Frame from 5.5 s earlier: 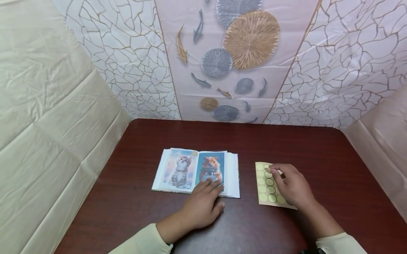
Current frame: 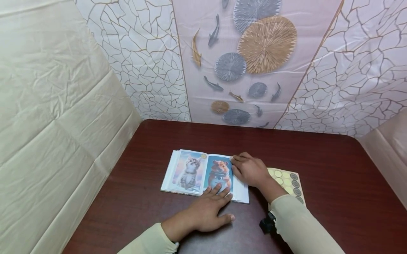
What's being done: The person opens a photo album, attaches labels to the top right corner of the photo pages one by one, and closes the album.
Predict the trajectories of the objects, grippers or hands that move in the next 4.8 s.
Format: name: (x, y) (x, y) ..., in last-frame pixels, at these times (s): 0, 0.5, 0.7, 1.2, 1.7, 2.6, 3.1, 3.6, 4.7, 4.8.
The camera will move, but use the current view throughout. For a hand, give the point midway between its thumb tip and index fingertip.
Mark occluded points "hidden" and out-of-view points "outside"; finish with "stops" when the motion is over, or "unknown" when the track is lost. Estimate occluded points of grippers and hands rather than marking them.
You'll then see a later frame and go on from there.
right hand: (235, 162) (236, 170) (240, 175) (246, 184) (252, 192) (254, 196) stops

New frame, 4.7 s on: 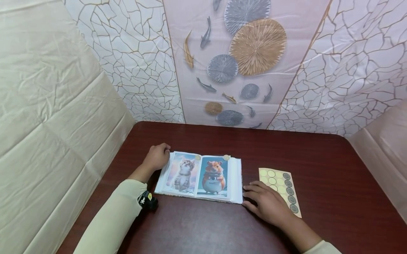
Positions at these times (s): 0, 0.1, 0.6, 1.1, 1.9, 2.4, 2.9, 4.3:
photo album: (199, 176) (199, 176) (199, 176) (201, 174) (213, 175) (217, 175) (219, 176) (225, 176)
left hand: (174, 148) (174, 147) (175, 143) (177, 142) (194, 167) (202, 172) (209, 179) (225, 184)

